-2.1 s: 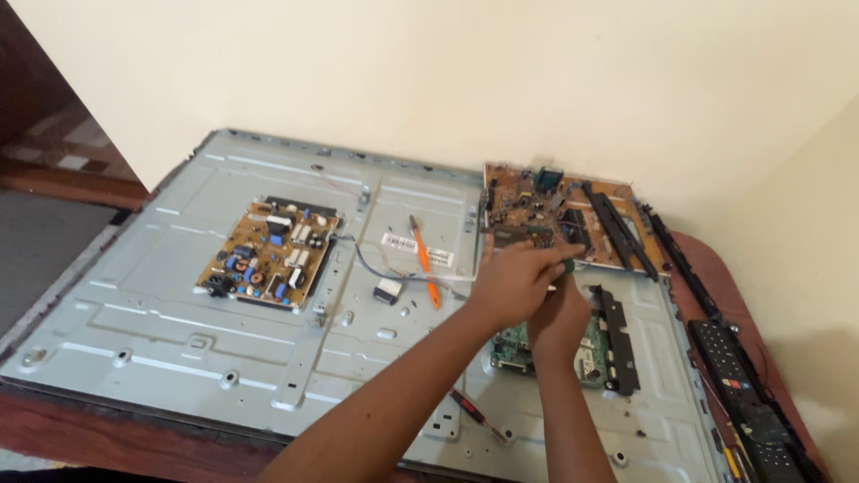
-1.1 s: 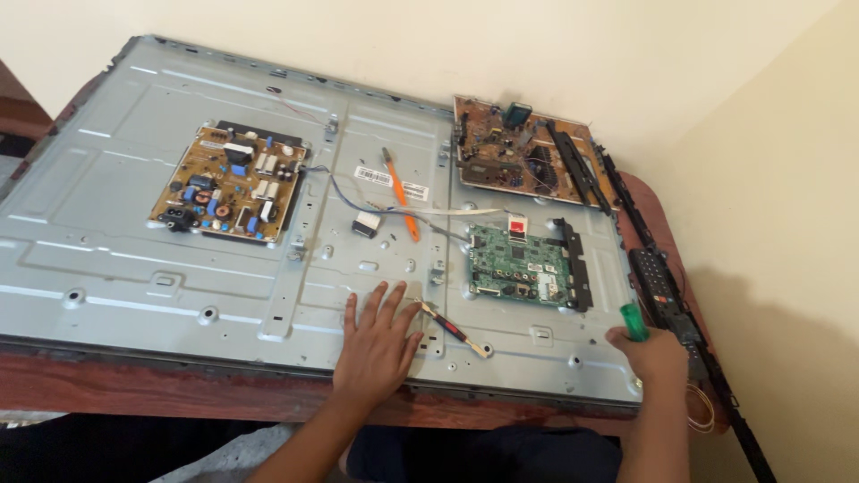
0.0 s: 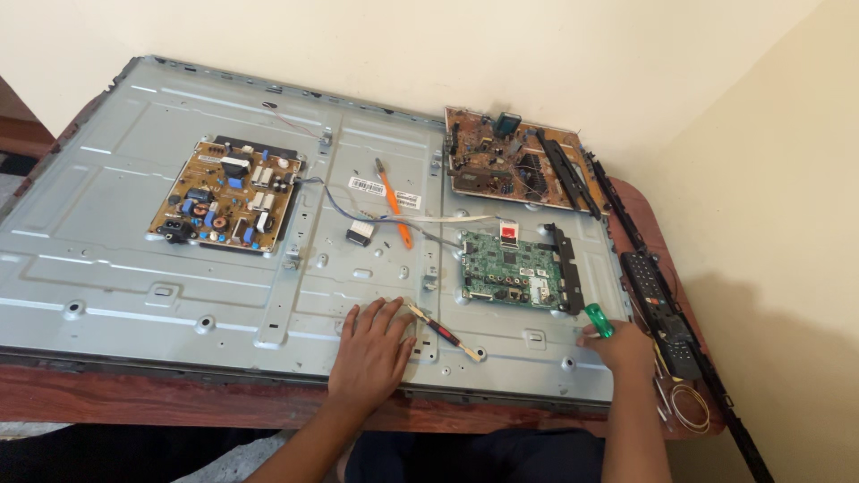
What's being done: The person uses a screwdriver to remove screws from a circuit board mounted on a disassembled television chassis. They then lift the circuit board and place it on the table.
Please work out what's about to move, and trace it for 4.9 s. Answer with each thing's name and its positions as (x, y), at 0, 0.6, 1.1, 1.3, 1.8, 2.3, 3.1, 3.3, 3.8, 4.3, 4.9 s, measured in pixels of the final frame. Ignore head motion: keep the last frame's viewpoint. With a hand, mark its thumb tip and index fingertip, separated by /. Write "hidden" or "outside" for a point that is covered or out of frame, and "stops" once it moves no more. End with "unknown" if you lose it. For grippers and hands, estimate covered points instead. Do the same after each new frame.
green-handled screwdriver with yellow shaft: (603, 326) (632, 290) (564, 220) (564, 218) (562, 227) (566, 225) (562, 226) (562, 229) (557, 232) (554, 229) (645, 190)
left hand: (410, 339)/(409, 316) (414, 341)/(413, 313) (422, 333)/(422, 307) stops
right hand: (579, 346)/(591, 335) (601, 303)/(604, 294) (555, 236)/(562, 225) (553, 236)/(560, 225) (554, 240)/(563, 235) (553, 240)/(564, 234) (547, 238)/(559, 235) (548, 236)/(555, 229) (546, 240)/(557, 234) (546, 241)/(552, 234) (626, 199)/(626, 194)

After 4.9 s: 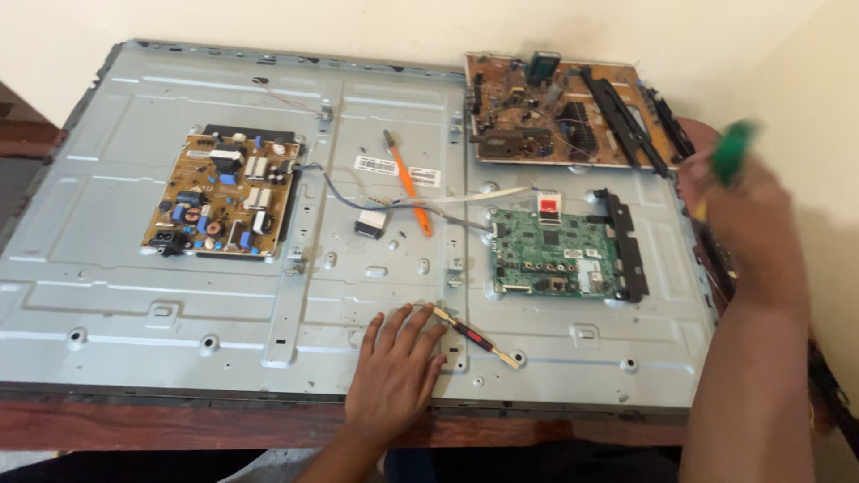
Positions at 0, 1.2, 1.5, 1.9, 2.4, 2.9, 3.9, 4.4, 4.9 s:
green-handled screwdriver with yellow shaft: (726, 161) (663, 176) (663, 173) (664, 171) (689, 173) (674, 167) (702, 165) (702, 165) (686, 166)
left hand: (440, 358)/(440, 326) (439, 356)/(437, 327) (439, 356)/(438, 327) (440, 353)/(439, 322) (578, 220)/(571, 185) (587, 213)/(586, 199) (578, 211)/(580, 208) stops
right hand: (697, 174)/(697, 167) (642, 171)/(647, 175) (643, 168)/(649, 171) (646, 166)/(651, 170) (672, 160)/(671, 163) (660, 154)/(660, 157) (693, 152)/(690, 156) (690, 152)/(686, 157) (675, 154)/(670, 158)

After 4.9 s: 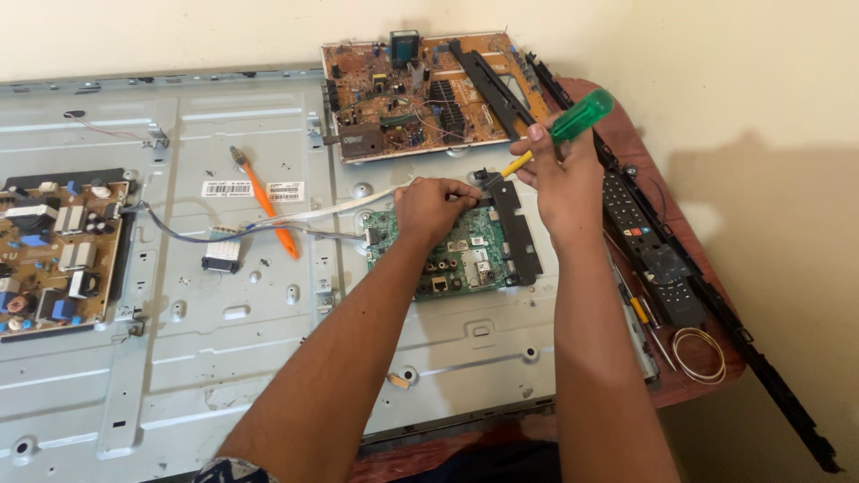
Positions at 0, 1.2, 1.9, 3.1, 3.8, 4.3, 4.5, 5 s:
green-handled screwdriver with yellow shaft: (553, 134) (523, 146) (501, 145) (501, 150) (492, 155) (489, 156) (495, 155) (491, 126)
left hand: (474, 200)/(475, 195) (474, 207)/(472, 197) (471, 207)/(471, 196) (462, 199)/(475, 195) (465, 209)/(475, 197) (470, 203)/(472, 196) (467, 158)/(475, 135) (512, 135)/(510, 91)
right hand: (536, 123)/(538, 128) (499, 146)/(524, 128) (520, 113)/(536, 63) (524, 120)/(518, 85) (500, 118)/(510, 92) (489, 119)/(501, 89) (504, 121)/(515, 88) (526, 132)/(528, 94)

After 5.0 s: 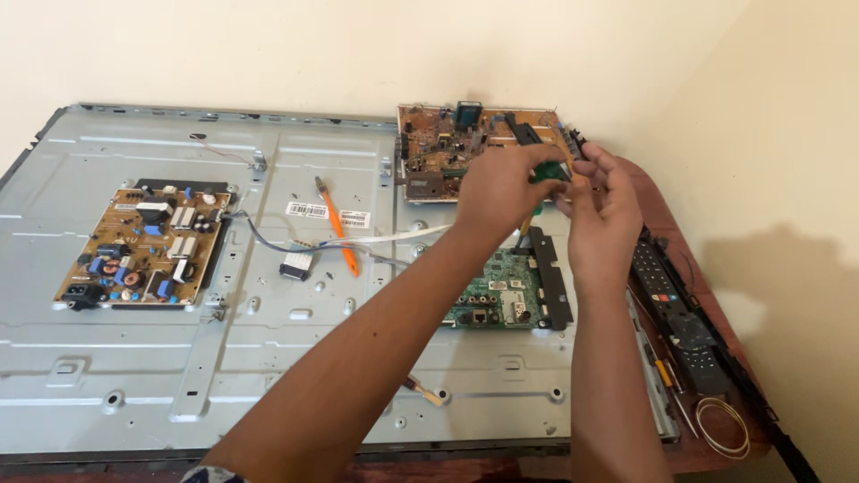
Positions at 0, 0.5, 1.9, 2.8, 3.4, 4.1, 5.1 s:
green-handled screwdriver with yellow shaft: (544, 178) (571, 172) (569, 175) (567, 175) (573, 187) (550, 179) (570, 165)
left hand: (561, 188)/(562, 151) (586, 180)/(581, 141) (576, 179)/(578, 143) (583, 183)/(584, 162) (578, 193)/(593, 163) (576, 175)/(584, 155) (585, 158)/(576, 146)
right hand: (573, 186)/(577, 155) (559, 195)/(585, 158) (555, 196)/(567, 182) (555, 202)/(558, 181) (551, 208)/(553, 192) (544, 219)/(547, 194) (541, 206)/(555, 192)

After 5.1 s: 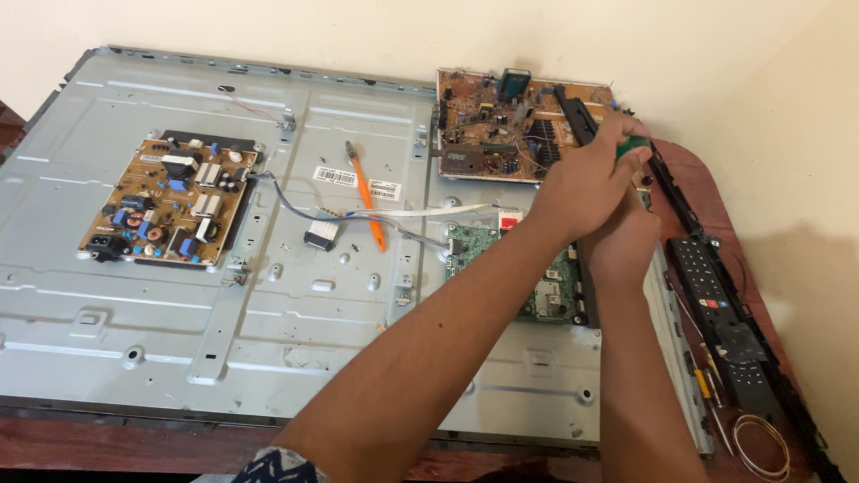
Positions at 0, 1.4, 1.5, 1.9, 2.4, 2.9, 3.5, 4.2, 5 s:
green-handled screwdriver with yellow shaft: (628, 152) (638, 179) (634, 183) (633, 186) (625, 185) (584, 183) (506, 175) (354, 305) (388, 320)
left hand: (651, 146)/(641, 131) (646, 185)/(653, 155) (652, 187)/(653, 154) (659, 183)/(652, 158) (622, 179)/(636, 174) (607, 194)/(583, 169) (499, 163)/(498, 151) (303, 307)/(316, 310) (341, 318)/(352, 301)
right hand: (588, 195)/(604, 181) (606, 193)/(622, 176) (607, 194)/(618, 182) (589, 223)/(590, 200) (584, 231)/(589, 222) (582, 208)/(584, 205) (624, 298)/(626, 287) (587, 357)/(594, 349) (630, 320)/(625, 311)

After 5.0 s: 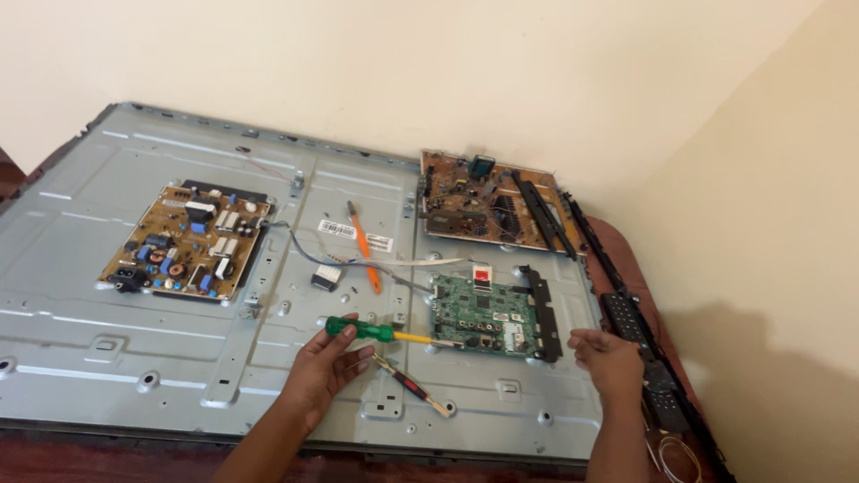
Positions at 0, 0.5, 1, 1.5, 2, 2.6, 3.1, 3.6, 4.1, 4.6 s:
green-handled screwdriver with yellow shaft: (389, 334) (401, 336) (400, 338) (402, 343) (402, 342) (401, 343) (471, 272) (629, 275) (633, 276) (601, 253)
left hand: (352, 330)/(358, 319) (358, 333)/(367, 322) (354, 333)/(366, 321) (356, 336)/(367, 325) (358, 335)/(369, 323) (358, 337)/(369, 324) (446, 270)/(448, 252) (417, 264)/(394, 237) (367, 290)/(343, 260) (372, 284)/(345, 257)
right hand: (579, 337)/(575, 331) (533, 250)/(537, 245) (530, 253)/(533, 247) (527, 254)/(532, 250) (544, 249)/(538, 245) (537, 256)/(529, 252) (480, 298)/(476, 276) (603, 272)/(597, 271) (595, 271)/(609, 269) (570, 260)/(581, 251)

